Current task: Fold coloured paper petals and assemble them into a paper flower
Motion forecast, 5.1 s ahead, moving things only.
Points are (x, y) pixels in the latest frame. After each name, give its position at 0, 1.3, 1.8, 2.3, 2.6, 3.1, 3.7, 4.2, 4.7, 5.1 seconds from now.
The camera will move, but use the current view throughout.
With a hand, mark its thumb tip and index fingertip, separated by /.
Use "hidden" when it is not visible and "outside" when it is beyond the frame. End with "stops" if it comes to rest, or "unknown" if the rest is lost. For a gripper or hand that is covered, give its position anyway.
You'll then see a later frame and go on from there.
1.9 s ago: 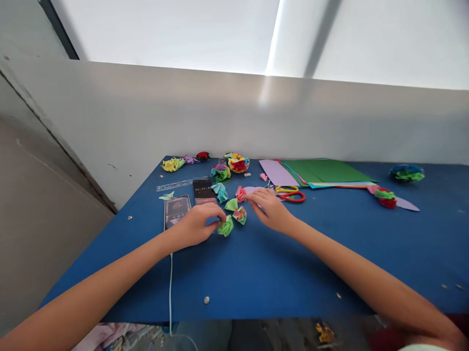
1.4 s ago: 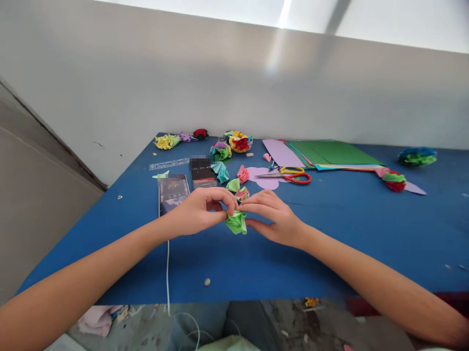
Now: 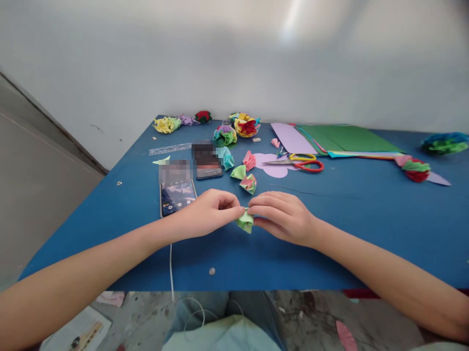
green folded paper petals: (245, 221) (247, 229) (241, 222) (242, 221) (242, 210) (244, 211) (248, 230) (248, 233) (248, 233) (250, 236)
pink, green and blue folded paper petals: (248, 183) (248, 183) (248, 188) (242, 187) (244, 187) (272, 197) (261, 238) (262, 240) (261, 239) (261, 243)
left hand: (245, 210)/(238, 222) (244, 219)/(237, 224) (239, 206)/(238, 211) (239, 205)/(238, 210) (236, 197)/(237, 202) (240, 198)/(235, 205) (248, 210)/(245, 225) (245, 220)/(243, 230) (246, 222)/(238, 227) (247, 226)/(237, 231)
right hand: (255, 222)/(250, 215) (264, 206)/(250, 206) (255, 180)/(240, 177) (245, 186)/(238, 181) (246, 183)/(244, 187) (267, 183)/(267, 194) (251, 220)/(250, 213) (256, 221)/(249, 218) (260, 225)/(246, 220) (260, 226)/(248, 224)

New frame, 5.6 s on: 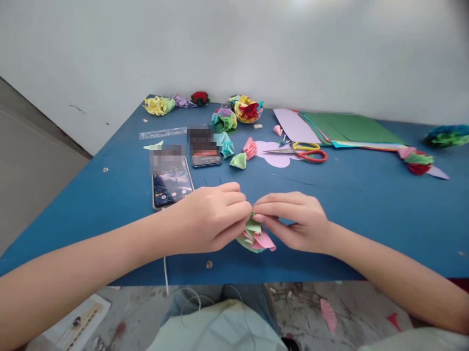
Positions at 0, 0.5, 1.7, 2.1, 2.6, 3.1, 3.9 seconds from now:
green folded paper petals: (249, 232) (252, 227) (254, 221) (251, 220) (252, 228) stops
left hand: (247, 219)/(238, 224) (247, 220)/(236, 226) (246, 215)/(246, 216) (246, 215)/(241, 221) (248, 218)/(236, 227) stops
right hand: (260, 219)/(252, 220) (261, 217)/(253, 215) (262, 212)/(256, 210) (260, 212)/(256, 209) (263, 221)/(252, 217) (258, 221)/(253, 218) (258, 222)/(255, 220)

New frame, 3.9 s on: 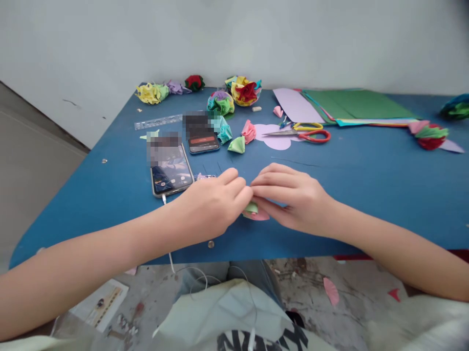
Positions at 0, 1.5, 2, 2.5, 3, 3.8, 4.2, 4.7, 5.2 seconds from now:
green folded paper petals: (251, 208) hidden (251, 216) (249, 213) (246, 212) (245, 177) (250, 175) (246, 186) (247, 184)
pink, green and blue folded paper petals: (259, 214) (253, 218) (257, 225) (258, 222) (253, 218) (261, 194) (266, 187) (265, 193) (262, 193)
left hand: (243, 199)/(234, 206) (251, 202)/(237, 213) (247, 208)/(237, 215) (240, 203)/(235, 213) (243, 202)/(239, 209) (257, 183)/(260, 184) (252, 189)/(260, 171) (247, 176)/(250, 175) (241, 195)/(253, 180)
right hand: (255, 202)/(252, 201) (251, 208)/(255, 204) (257, 208)/(256, 209) (255, 205)/(250, 204) (252, 203)/(250, 204) (265, 181)/(259, 178) (269, 172)/(260, 171) (268, 183)/(255, 179) (262, 184)/(254, 184)

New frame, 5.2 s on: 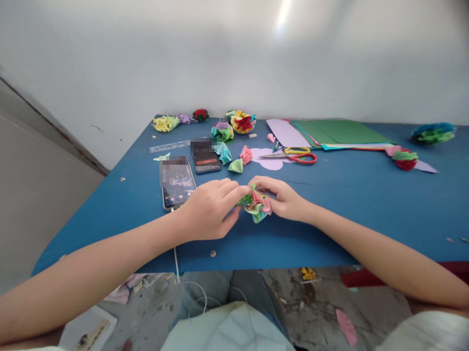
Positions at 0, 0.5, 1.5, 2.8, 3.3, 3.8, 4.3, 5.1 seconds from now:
green folded paper petals: (246, 199) (245, 203) (237, 202) (241, 195) (240, 212) (246, 223) stops
pink, green and blue folded paper petals: (259, 207) (258, 208) (262, 202) (249, 202) (244, 203) (248, 206) hidden hidden
left hand: (241, 208)/(251, 195) (242, 206)/(249, 200) (243, 199)/(234, 198) (247, 212)/(236, 211) (248, 208)/(244, 197) (243, 209)/(240, 210) (245, 213)/(239, 215) (247, 210)/(233, 215)
right hand: (259, 199)/(252, 199) (253, 202)/(249, 201) (253, 208)/(252, 201) (254, 207)/(246, 202) (251, 206)/(247, 203) (250, 211)/(247, 207) (253, 210)/(249, 211) (256, 211)/(246, 209)

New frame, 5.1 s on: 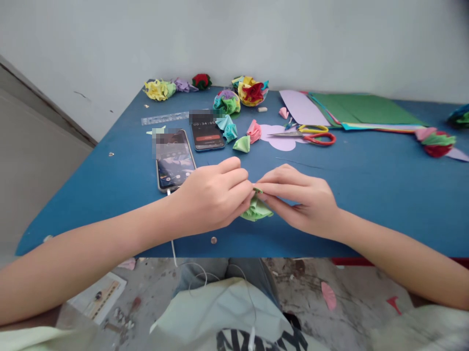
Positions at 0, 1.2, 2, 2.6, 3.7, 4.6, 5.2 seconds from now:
green folded paper petals: (256, 210) (256, 226) (259, 214) (262, 206) (257, 196) (245, 181) (258, 192)
pink, green and blue folded paper petals: hidden hidden hidden (252, 177) (250, 174) (249, 166) (251, 167)
left hand: (254, 196)/(236, 199) (254, 205)/(239, 212) (251, 200)/(241, 201) (249, 198)/(241, 196) (275, 200)/(269, 163) (272, 195)/(259, 165) (267, 183)/(264, 165)
right hand: (264, 197)/(252, 194) (262, 207)/(257, 209) (263, 204)/(259, 202) (262, 200)/(258, 195) (268, 194)/(266, 189) (261, 190)/(257, 183) (266, 187)/(266, 181)

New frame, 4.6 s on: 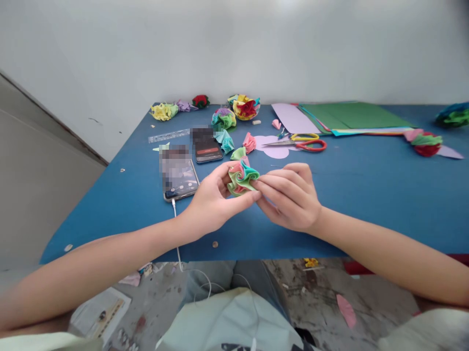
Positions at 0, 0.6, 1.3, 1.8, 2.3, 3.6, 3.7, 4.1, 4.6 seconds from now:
green folded paper petals: (240, 188) (252, 197) (251, 195) (252, 197) (233, 177) (246, 197) (249, 195) (252, 178) (244, 197)
pink, green and blue folded paper petals: (243, 175) (245, 176) (246, 175) (250, 174) (233, 163) (243, 183) (244, 177) (249, 164) (246, 188)
left hand: (264, 200)/(252, 174) (258, 189)/(257, 173) (260, 194)/(256, 174) (256, 191)/(255, 169) (250, 184)/(240, 155) (246, 173)/(252, 174) (233, 155)/(245, 166) (228, 155)/(235, 160) (244, 195)/(251, 185)
right hand: (256, 195)/(251, 189) (260, 193)/(259, 187) (256, 197)/(255, 190) (259, 198)/(259, 194) (256, 196)/(255, 184) (259, 192)/(254, 186) (261, 188)/(257, 182) (263, 173)/(261, 171) (251, 193)/(251, 192)

